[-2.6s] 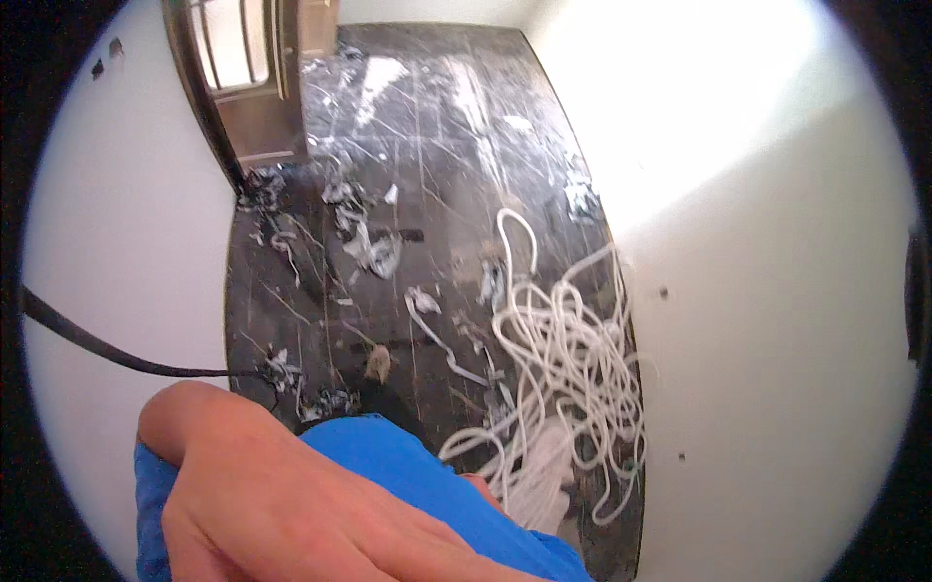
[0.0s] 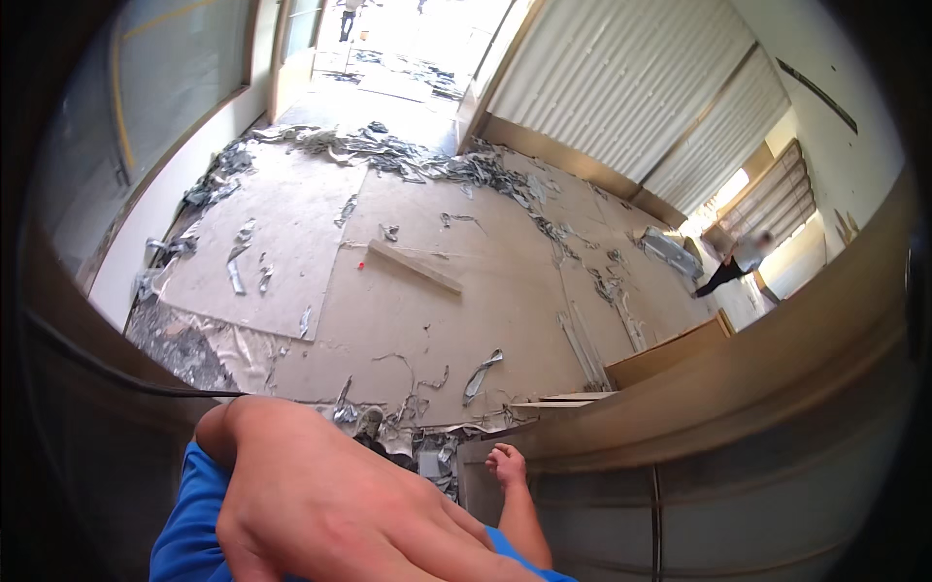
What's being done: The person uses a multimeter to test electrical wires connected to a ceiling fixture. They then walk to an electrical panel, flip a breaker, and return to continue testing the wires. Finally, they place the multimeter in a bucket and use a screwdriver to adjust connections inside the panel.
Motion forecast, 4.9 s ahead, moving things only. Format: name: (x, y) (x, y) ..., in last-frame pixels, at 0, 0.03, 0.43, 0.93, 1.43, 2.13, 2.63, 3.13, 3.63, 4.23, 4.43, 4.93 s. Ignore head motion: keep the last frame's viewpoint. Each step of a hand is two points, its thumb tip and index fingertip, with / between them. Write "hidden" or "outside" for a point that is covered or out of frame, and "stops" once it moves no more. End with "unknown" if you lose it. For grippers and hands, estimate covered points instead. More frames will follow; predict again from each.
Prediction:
black multimeter probe: hidden hidden hidden hidden hidden hidden hidden hidden (781, 381) (761, 409) (759, 413) (781, 404)
red multimeter probe: hidden hidden hidden hidden hidden hidden hidden hidden (761, 403) (748, 414) (745, 414) (774, 382)
left hand: outside outside/(572, 565) (588, 152)/(654, 200) (641, 145)/(672, 164) (650, 201)/(660, 212) (695, 245)/(700, 256) (730, 280)/(736, 289) (750, 324)/(755, 332) (773, 379)/(777, 384) (757, 412)/(757, 420) (753, 416)/(753, 422) (776, 407)/(776, 412)
right hand: (491, 451)/(493, 446) (490, 445)/(492, 440) (471, 420)/(471, 423) (560, 320)/(560, 322) (557, 347)/(554, 349) (641, 303)/(638, 309) (676, 318)/(673, 324) (724, 361)/(724, 368) (765, 401)/(767, 406) (750, 413)/(750, 415) (747, 414)/(749, 416) (777, 380)/(777, 386)

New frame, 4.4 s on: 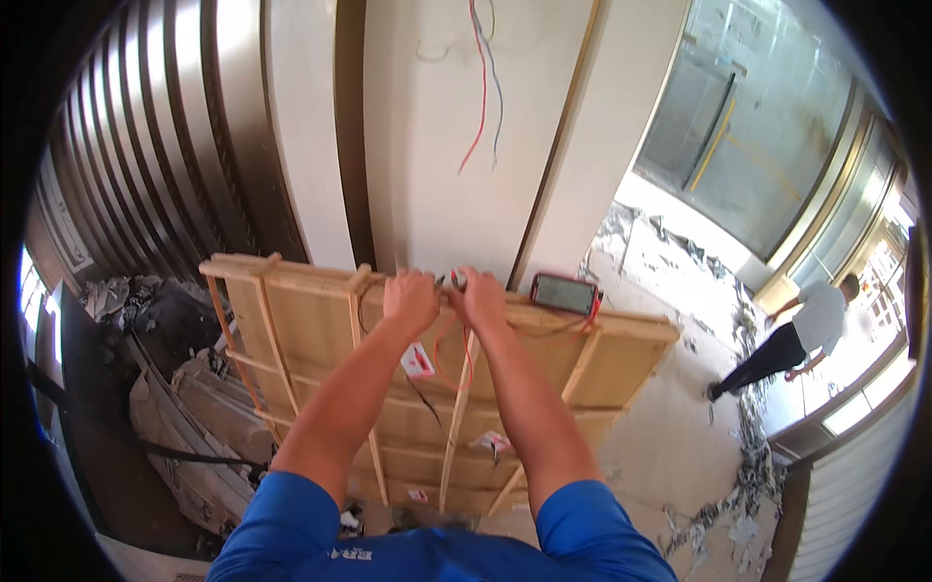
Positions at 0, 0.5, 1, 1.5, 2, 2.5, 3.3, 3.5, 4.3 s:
black multimeter probe: (435, 284) (417, 253) (419, 200) (427, 191) (442, 182) (444, 180) (432, 178) (431, 178) (427, 168)
red multimeter probe: (460, 288) (500, 262) (502, 164) (490, 146) (500, 141) (502, 141) (486, 138) (480, 141) (482, 134)
red electrical wire: (484, 95) (484, 95) (484, 83) (473, 81) (485, 76) (489, 81) (489, 77) stops
left hand: (436, 291)/(431, 282) (422, 256)/(420, 248) (426, 199)/(429, 199) (430, 191)/(447, 169) (445, 182)/(464, 156) (450, 181)/(470, 152) (436, 180)/(455, 149) (434, 180)/(451, 150) (430, 168)/(447, 151)
right hand: (455, 290)/(463, 270) (500, 254)/(499, 238) (483, 146)/(479, 158) (481, 116)/(471, 132) (492, 106)/(481, 119) (494, 109)/(484, 122) (484, 108)/(476, 123) (481, 110)/(471, 122) (476, 107)/(468, 123)

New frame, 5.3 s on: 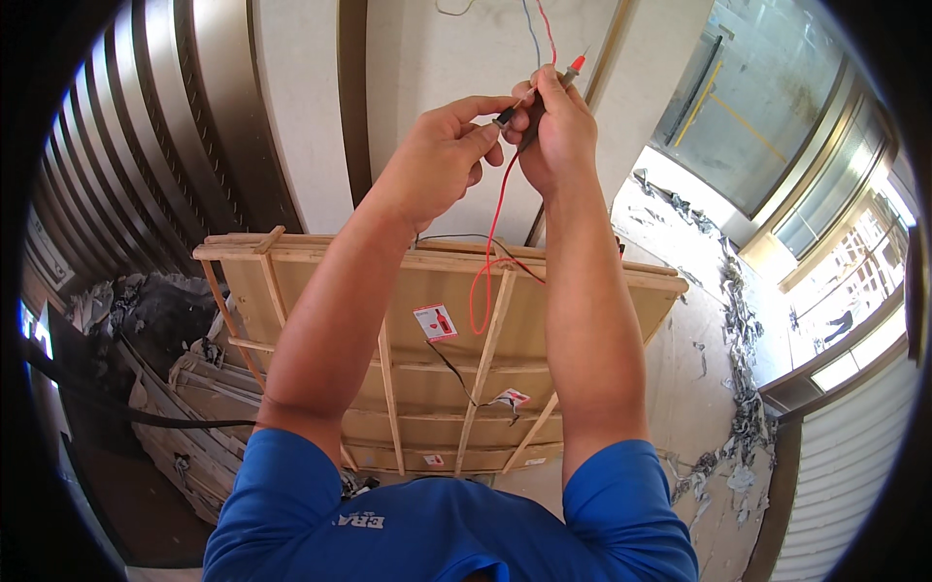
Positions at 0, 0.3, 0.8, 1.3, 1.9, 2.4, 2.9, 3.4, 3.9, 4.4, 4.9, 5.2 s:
black multimeter probe: (494, 128) (492, 128) (490, 127) (491, 126) (491, 128) (492, 125) (489, 131) (456, 172) (444, 174) (444, 175) (467, 175) (467, 175)
red multimeter probe: (550, 97) (550, 97) (550, 98) (556, 97) (555, 97) (556, 97) (548, 105) (553, 134) (556, 135) (549, 118) (561, 118) (564, 118)
red electrical wire: (549, 32) (548, 32) (547, 38) (558, 44) (558, 45) (561, 44) (543, 47) (541, 68) (527, 67) (522, 69) (531, 29) (531, 29)
blue electrical wire: (533, 32) (533, 32) (533, 32) (533, 32) (533, 32) (533, 32) (533, 32) (533, 32) (533, 32) (557, 66) (571, 69) (579, 70)
left hand: (496, 128)/(514, 107) (493, 129)/(512, 108) (492, 128)/(510, 109) (490, 129)/(514, 105) (487, 132)/(511, 109) (493, 126)/(513, 106) (498, 133)/(499, 106) (506, 131)/(501, 114) (486, 132)/(482, 117) (475, 133)/(467, 118) (478, 135)/(467, 120) (460, 97)/(455, 81)
right hand: (550, 67)/(536, 83) (548, 67)/(533, 85) (548, 69)/(533, 88) (551, 69)/(538, 85) (546, 72)/(536, 85) (543, 72)/(533, 85) (545, 81)/(512, 88) (548, 106)/(521, 113) (548, 117)/(534, 124) (532, 100)/(528, 96) (543, 101)/(541, 94) (548, 101)/(544, 96)

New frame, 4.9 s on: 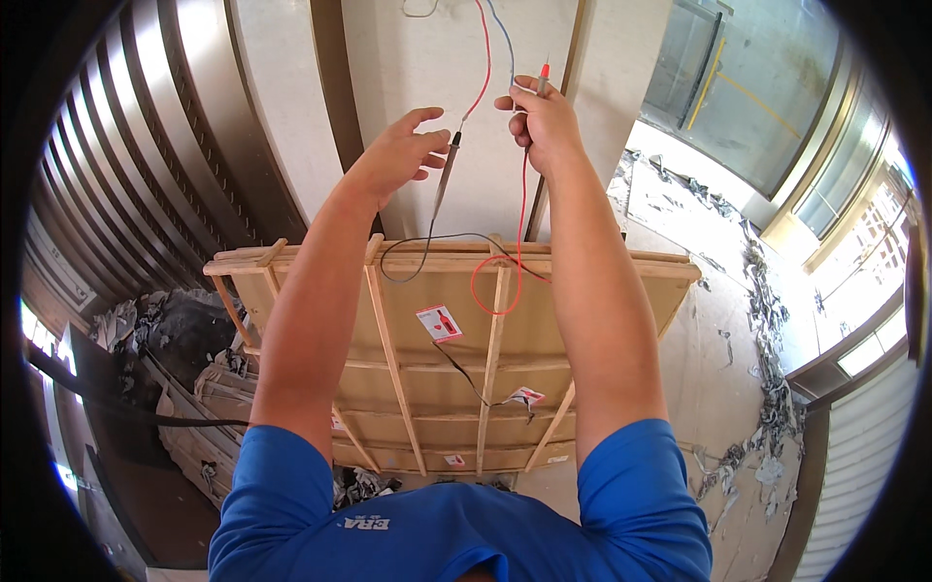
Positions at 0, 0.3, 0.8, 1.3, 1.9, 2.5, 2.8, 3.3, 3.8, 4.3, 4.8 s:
red multimeter probe: (537, 105) (539, 104) (582, 93) (603, 111) (588, 125) (610, 118) (599, 136) (642, 96) (639, 88) (641, 78) (647, 91)
blue electrical wire: (510, 49) (511, 48) (568, 19) (567, 25) (540, 31) (529, 28) (514, 22) (499, 20) (498, 18) (490, 26) (485, 27)
left hand: (448, 133)/(441, 118) (423, 97)/(420, 82) (525, 72)/(550, 57) (556, 74)/(556, 71) (543, 83)/(546, 81) (546, 80)/(548, 76) (551, 76)/(555, 74) (547, 75)/(551, 70) (547, 76)/(549, 74) (546, 79)/(546, 78) (548, 79)/(545, 82)
right hand: (516, 90)/(515, 82) (518, 88)/(516, 85) (570, 71)/(563, 71) (603, 78)/(577, 94) (578, 124)/(574, 117) (578, 117)/(585, 83) (577, 135)/(593, 75) (593, 58)/(583, 67) (584, 58)/(579, 71) (585, 59)/(580, 74) (593, 64)/(587, 79)

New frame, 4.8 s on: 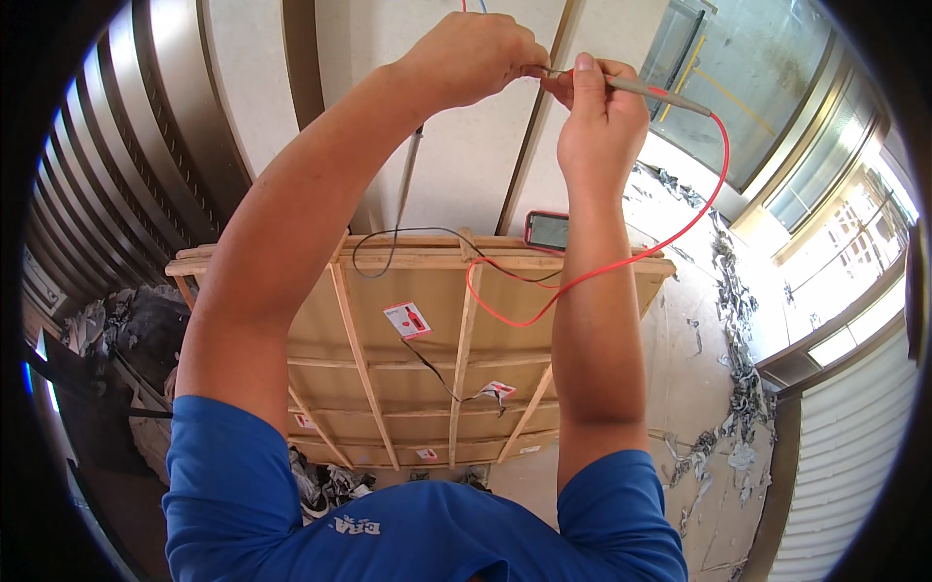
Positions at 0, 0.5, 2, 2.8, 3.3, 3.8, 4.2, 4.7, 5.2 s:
red multimeter probe: (641, 89) (639, 79) (652, 84) (662, 94) (669, 109) (664, 113) (655, 111) (648, 105) (644, 97)
left hand: (532, 69)/(529, 72) (517, 58)/(511, 65) (535, 62)/(534, 65) (537, 62)/(532, 63) (546, 61)/(545, 57) (546, 64)/(543, 59) (549, 63)/(540, 62) (544, 67)/(534, 67) (538, 65)/(529, 68)
right hand: (585, 57)/(576, 72) (582, 56)/(573, 61) (586, 53)/(580, 68) (602, 55)/(589, 66) (623, 68)/(610, 80) (621, 79)/(615, 86) (615, 75)/(606, 77) (608, 71)/(597, 71) (596, 66)/(588, 67)

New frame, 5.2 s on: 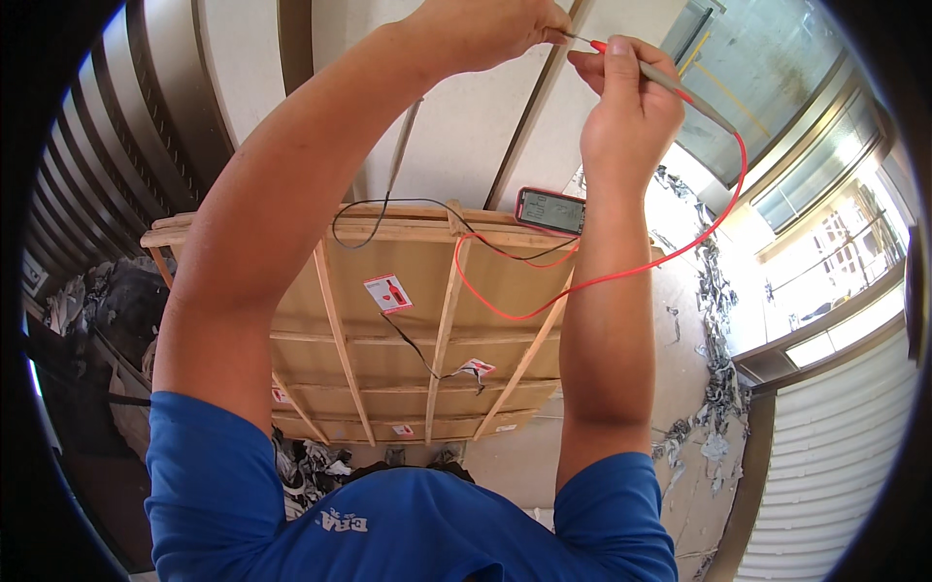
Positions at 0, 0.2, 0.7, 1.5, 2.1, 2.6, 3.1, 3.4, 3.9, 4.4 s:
black multimeter probe: (402, 143) (402, 143) (402, 143) (402, 143) (402, 143) (402, 143) (402, 143) (420, 120) (410, 137) (444, 300)
red multimeter probe: (666, 81) (662, 73) (665, 63) (668, 61) (663, 63) (656, 71) (691, 151) (687, 206) (667, 274) (552, 345)
left hand: (555, 35)/(544, 37) (546, 32)/(535, 38) (544, 30)/(533, 34) (545, 41)/(537, 41) (545, 45)/(538, 42) (538, 46)/(531, 43) (493, 65)/(504, 17) (436, 97)/(399, 68) (431, 123)/(442, 133) (449, 295)/(472, 300)
right hand: (620, 43)/(609, 43) (611, 36)/(602, 40) (617, 27)/(601, 39) (619, 35)/(598, 49) (616, 35)/(595, 50) (607, 37)/(591, 54) (664, 110)/(650, 105) (668, 169)/(659, 162) (658, 245)/(645, 231) (539, 331)/(533, 300)

